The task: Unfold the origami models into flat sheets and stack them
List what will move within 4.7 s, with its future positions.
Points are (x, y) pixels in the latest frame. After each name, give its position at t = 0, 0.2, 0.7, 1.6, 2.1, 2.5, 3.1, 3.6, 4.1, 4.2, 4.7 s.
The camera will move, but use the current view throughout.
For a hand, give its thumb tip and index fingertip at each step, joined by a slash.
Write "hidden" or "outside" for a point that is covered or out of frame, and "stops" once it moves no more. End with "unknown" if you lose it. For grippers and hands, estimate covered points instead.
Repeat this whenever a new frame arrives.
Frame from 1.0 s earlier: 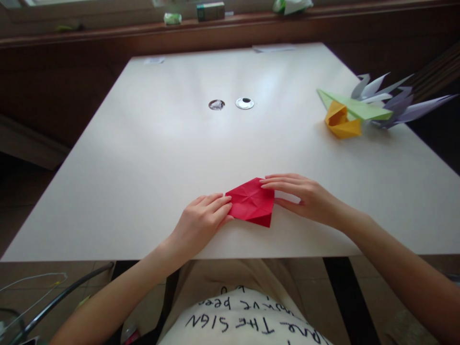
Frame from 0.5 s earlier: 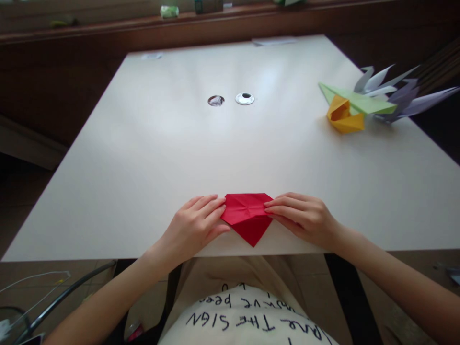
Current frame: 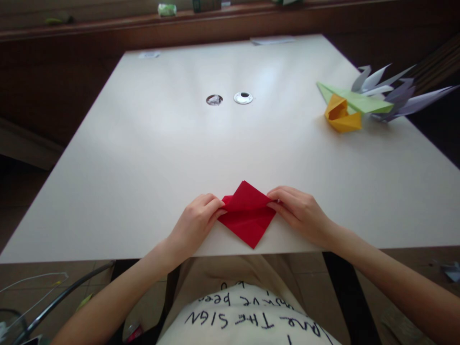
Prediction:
red origami paper: (249, 213) (247, 211) (247, 209) (244, 196) (240, 202) (241, 203) (241, 204) (252, 198) (255, 224) (255, 228) (264, 232)
left hand: (222, 209)/(224, 213) (225, 202)/(227, 201) (227, 206)/(236, 194) (240, 232)/(244, 205) (212, 200)/(211, 204) (215, 199)/(212, 205) (212, 210)/(227, 204) (224, 211)/(230, 203) (234, 240)/(236, 232) (235, 245)/(240, 241) (236, 234)/(236, 230)
right hand: (271, 201)/(267, 205) (267, 196)/(262, 193) (263, 193)/(258, 191) (252, 216)/(238, 205) (252, 220)/(238, 210) (254, 221)/(240, 209) (250, 236)/(240, 207) (266, 212)/(257, 207) (279, 241)/(272, 234) (284, 252)/(274, 240) (363, 293)/(307, 254)

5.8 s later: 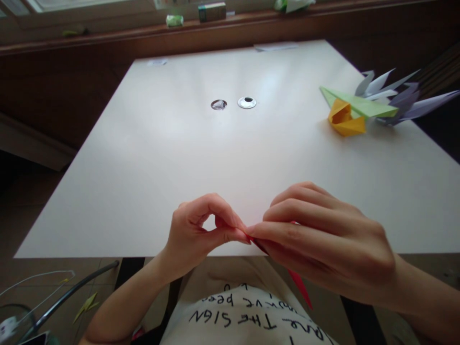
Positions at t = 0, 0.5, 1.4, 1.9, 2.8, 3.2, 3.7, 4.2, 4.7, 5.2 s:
red origami paper: (262, 244) (264, 246) (279, 239) (278, 240) (274, 235) (278, 233) (276, 222) (249, 201) (248, 199) (249, 197)
left hand: (251, 239)/(235, 230) (252, 246)/(236, 232) (250, 239)/(254, 239) (249, 240)/(251, 243) (245, 236)/(249, 235) (245, 237)/(250, 238) (246, 225)/(245, 209) (235, 211)/(241, 197) (235, 213)/(244, 203) (234, 213)/(245, 203)
right hand: (261, 237)/(254, 242) (266, 235)/(258, 244) (262, 234)/(262, 244) (261, 243)/(259, 251) (257, 235)/(257, 239) (255, 237)/(257, 242) (260, 213)/(255, 223) (258, 218)/(243, 224) (253, 218)/(245, 216) (253, 215)/(245, 216)

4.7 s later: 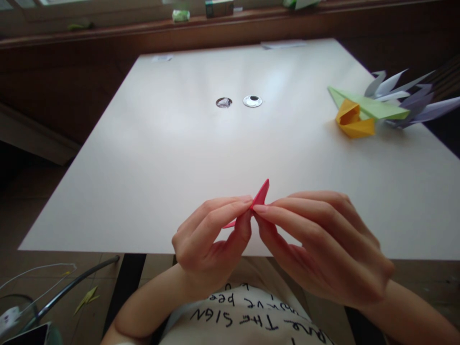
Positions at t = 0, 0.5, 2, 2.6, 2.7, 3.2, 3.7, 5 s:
red origami paper: (259, 199) (261, 197) (264, 202) (261, 189) (261, 187) (258, 187) (255, 226) (250, 237)
left hand: (244, 214)/(257, 203) (243, 214)/(257, 204) (245, 216)/(260, 210) (240, 203)/(253, 197) (240, 202)/(251, 199) (238, 205)/(247, 205) (248, 213)/(255, 199) (246, 220)/(256, 218)
right hand: (264, 219)/(257, 218) (264, 217)/(257, 218) (262, 208)/(259, 218) (263, 201)/(257, 210) (263, 201)/(256, 209) (263, 200)/(256, 208) (264, 210)/(261, 222) (255, 222)/(256, 225)

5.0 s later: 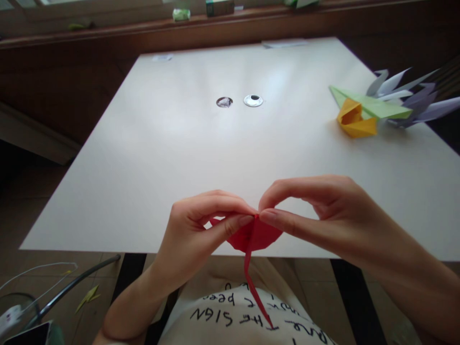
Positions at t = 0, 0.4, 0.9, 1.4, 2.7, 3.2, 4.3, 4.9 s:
red origami paper: (253, 235) (249, 237) (249, 238) (247, 241) (251, 243) (249, 241) (250, 237) (250, 222)
left hand: (248, 218)/(259, 216) (249, 220)/(259, 220) (248, 220)/(255, 218) (249, 220)/(253, 220) (252, 217)/(256, 219) (253, 215)/(255, 222) (252, 209)/(254, 214) (239, 197)/(241, 203)
right hand: (258, 220)/(258, 223) (254, 219)/(257, 227) (262, 216)/(259, 225) (259, 217)/(259, 226) (260, 215)/(263, 227) (263, 213)/(263, 227) (262, 206)/(262, 216) (261, 213)/(255, 215)

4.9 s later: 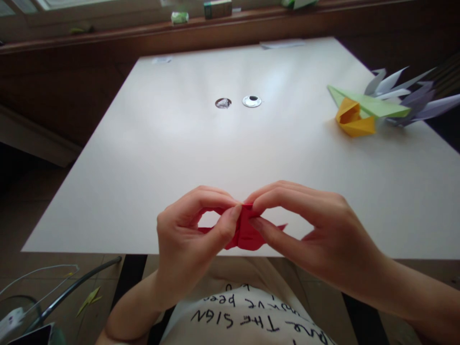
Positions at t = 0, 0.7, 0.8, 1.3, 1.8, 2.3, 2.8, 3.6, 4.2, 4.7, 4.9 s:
red origami paper: (247, 228) (246, 236) (246, 235) (249, 236) (248, 239) (250, 237) (252, 189) (263, 179) (269, 170) (253, 176) (248, 182)
left hand: (235, 203)/(238, 209) (247, 212)/(248, 212) (244, 210)/(244, 212) (227, 199)/(229, 203) (242, 204)/(240, 207) (244, 201)/(242, 203) (231, 197)/(234, 180) (243, 202)/(243, 202) (218, 201)/(224, 182) (231, 200)/(235, 205) (225, 201)/(230, 204)
right hand: (258, 219)/(251, 220) (254, 222)/(257, 229) (253, 220)/(261, 228) (263, 214)/(267, 219) (259, 212)/(259, 210) (250, 204)/(252, 204) (281, 180)/(284, 179) (297, 175)/(305, 174) (299, 170)/(299, 170) (281, 191)/(283, 187) (286, 192)/(294, 183)

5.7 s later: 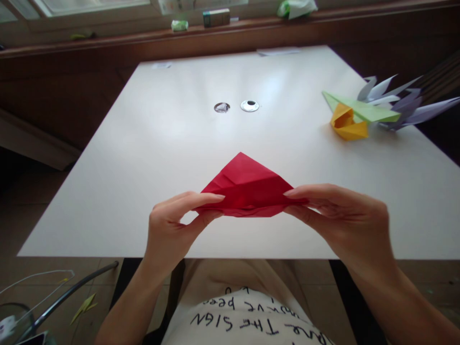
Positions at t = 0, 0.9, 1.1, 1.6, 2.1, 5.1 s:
red origami paper: (246, 189) (253, 206) (257, 209) (268, 234) (274, 244) (264, 219)
left hand: (222, 211)/(224, 197) (209, 217)/(217, 215) (211, 213)/(214, 211) (267, 235)/(272, 234) (272, 241)/(279, 242) (218, 231)/(223, 222)
right hand: (284, 208)/(285, 195) (301, 214)/(304, 217) (300, 213)/(302, 214) (277, 231)/(284, 221) (295, 228)/(298, 228) (341, 242)/(305, 232)

